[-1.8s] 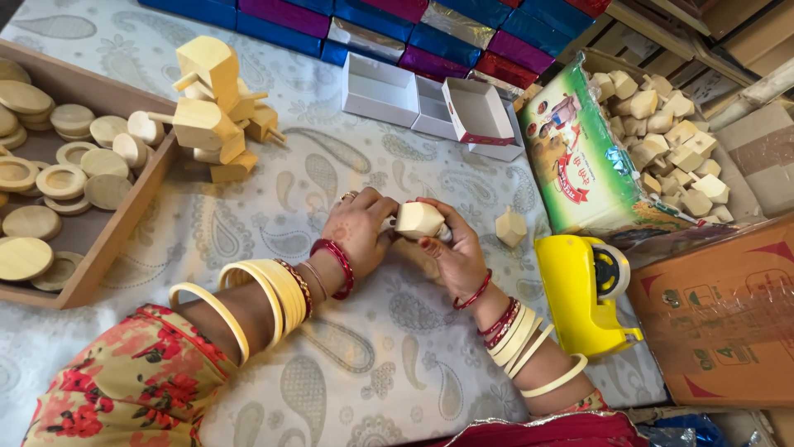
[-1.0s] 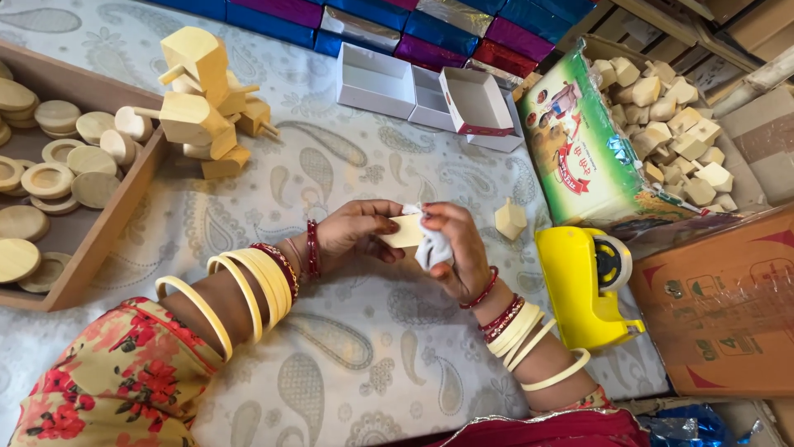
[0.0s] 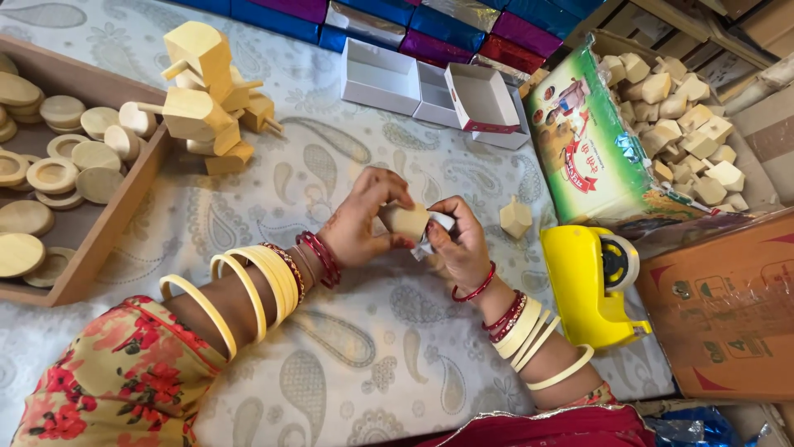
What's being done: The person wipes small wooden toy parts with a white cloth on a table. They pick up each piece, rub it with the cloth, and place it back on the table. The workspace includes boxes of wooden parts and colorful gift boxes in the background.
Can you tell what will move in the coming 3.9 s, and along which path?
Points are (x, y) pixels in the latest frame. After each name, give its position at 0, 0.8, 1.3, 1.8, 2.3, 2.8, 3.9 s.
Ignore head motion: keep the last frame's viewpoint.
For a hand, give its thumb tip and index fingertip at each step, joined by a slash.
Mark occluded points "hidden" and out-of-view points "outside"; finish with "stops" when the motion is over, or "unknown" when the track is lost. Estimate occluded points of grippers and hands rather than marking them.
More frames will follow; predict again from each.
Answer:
wooden spinning top: (407, 222) (402, 218) (394, 221) (364, 209) (148, 14) (159, 58) (175, 62)
small white cloth: (433, 231) (431, 233) (427, 234) (424, 221) (416, 225) stops
left hand: (416, 239)/(408, 202) (397, 232)/(401, 195) (396, 238)/(395, 203) (372, 228)/(377, 194) (198, 60)/outside (202, 91)/(160, 23) (215, 50)/outside
right hand: (429, 226)/(433, 214) (426, 229)/(432, 218) (421, 229)/(426, 220) (423, 213)/(425, 209) (412, 218)/(414, 213) stops

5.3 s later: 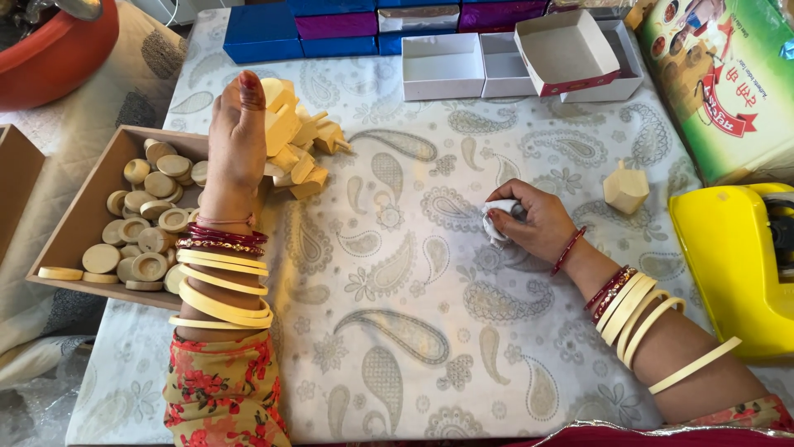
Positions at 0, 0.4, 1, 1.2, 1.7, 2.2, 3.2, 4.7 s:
wooden spinning top: (278, 128) (281, 128) (261, 147) stops
wooden spinning top: (625, 189) (625, 189) (550, 210) (526, 217) (466, 234) (474, 231) (489, 226) (479, 221)
small white cloth: (499, 219) (499, 219) (593, 159) (599, 181) (485, 231) (464, 204) (498, 208) (490, 215)
left hand: (248, 77)/(259, 85) (248, 75)/(263, 93) (377, 138)/(352, 108) (477, 243)/(471, 223) (447, 236)/(462, 205) (453, 243)/(456, 229) (453, 234)/(461, 228) (451, 235)/(451, 214)
right hand: (491, 217)/(491, 205) (491, 217)/(491, 206) (583, 169)/(594, 152) (594, 192)/(604, 171) (477, 254)/(475, 211) (487, 242)/(459, 213) (502, 228)/(499, 200) (493, 233)/(487, 210)

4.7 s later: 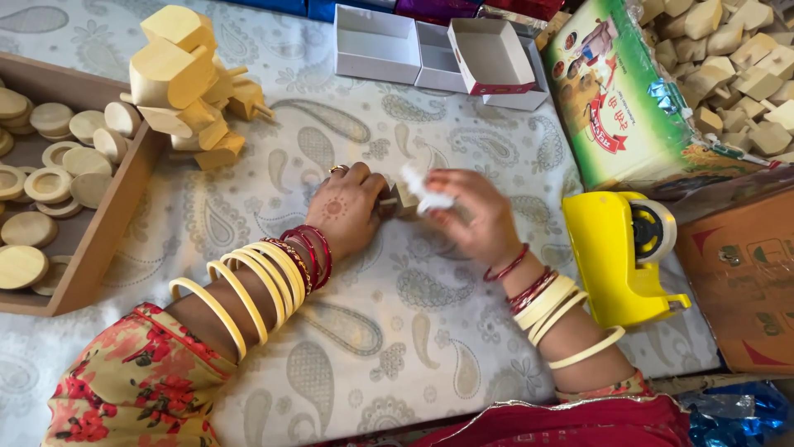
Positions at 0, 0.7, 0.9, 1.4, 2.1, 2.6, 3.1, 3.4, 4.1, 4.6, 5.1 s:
wooden spinning top: (406, 199) (418, 219) (416, 219) (412, 219) (405, 211) (405, 207) (397, 210) (398, 210) (401, 211) (404, 212) (414, 212)
small white cloth: (427, 194) (450, 197) (395, 198) (432, 209) (409, 192) (409, 190) (440, 198) (409, 210) (386, 216) (435, 211) (449, 203)
left hand: (379, 211)/(380, 189) (385, 216)/(386, 208) (375, 218)/(377, 212) (388, 219)/(383, 211) (371, 216)/(378, 208) (370, 214)/(378, 211) (386, 200)/(384, 189) (402, 214)/(390, 190) (402, 242)/(397, 170) (395, 231)/(398, 194) (415, 238)/(409, 190)
right hand: (427, 212)/(425, 188) (470, 204)/(454, 193) (424, 235)/(407, 207) (433, 235)/(443, 214) (424, 216)/(414, 186) (418, 212)/(411, 183) (440, 200)/(437, 186) (412, 224)/(409, 194) (410, 229)/(402, 212) (428, 212)/(433, 206) (447, 202)/(449, 201)

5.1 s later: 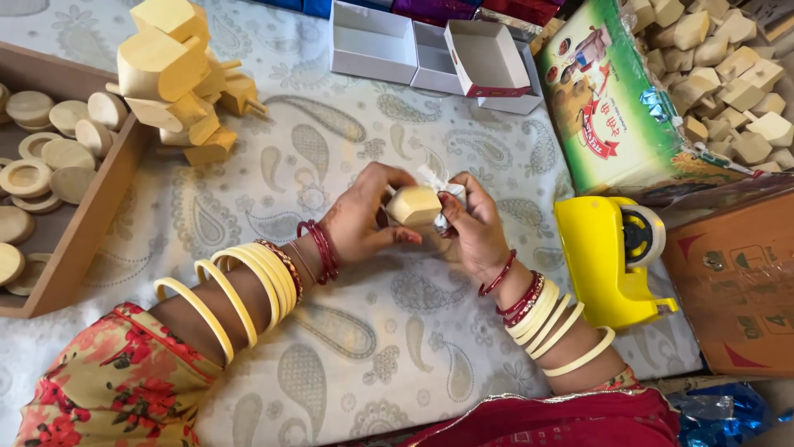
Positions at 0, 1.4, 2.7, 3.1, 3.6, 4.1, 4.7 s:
wooden spinning top: (413, 206) (415, 214) (412, 208) (415, 207) (410, 203) (395, 189) (381, 202)
small white cloth: (447, 199) (448, 202) (445, 202) (450, 196) (448, 195) (462, 176) (402, 199)
left hand: (413, 232)/(409, 184) (407, 210)/(414, 200) (412, 231)/(413, 188) (404, 228)/(415, 183) (418, 231)/(412, 177) (403, 206)/(397, 163) (390, 217)/(390, 181)
right hand: (445, 198)/(446, 197) (441, 207)/(449, 202) (440, 202)/(446, 199) (448, 197)/(452, 192) (448, 200)/(456, 198) (471, 178)/(467, 167) (421, 228)/(403, 206)

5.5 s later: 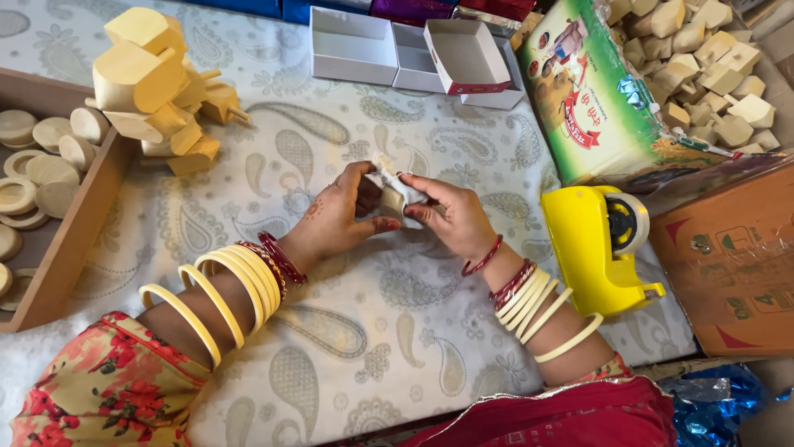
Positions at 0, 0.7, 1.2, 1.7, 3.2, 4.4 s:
wooden spinning top: (390, 201) (389, 209) (389, 210) (382, 220) (389, 219) (380, 212)
small white cloth: (402, 191) (403, 196) (412, 207) (416, 192) (396, 196) (415, 210)
left hand: (394, 229)/(373, 167) (388, 227)/(378, 162) (377, 223)/(383, 178) (393, 240)/(384, 164) (387, 234)/(380, 173) (384, 234)/(379, 154)
right hand: (407, 212)/(402, 179) (408, 220)/(409, 183) (408, 215)/(398, 196) (415, 203)/(415, 186) (410, 220)/(406, 188) (418, 217)/(416, 203)

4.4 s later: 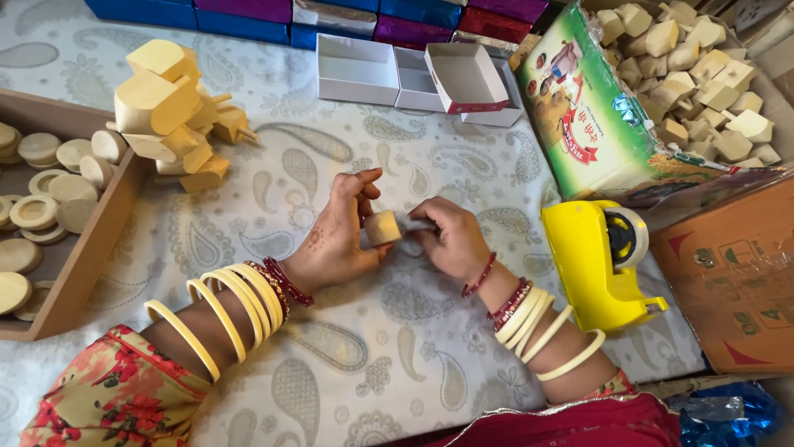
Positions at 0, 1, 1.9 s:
wooden spinning top: (382, 227) hidden (378, 206)
small white cloth: (417, 225) (394, 231) (389, 240)
left hand: (386, 248)/(380, 171) (395, 247)/(396, 190) (376, 219)/(372, 183)
right hand: (419, 231)/(418, 218) (392, 246)/(380, 232) (410, 249)/(396, 247)

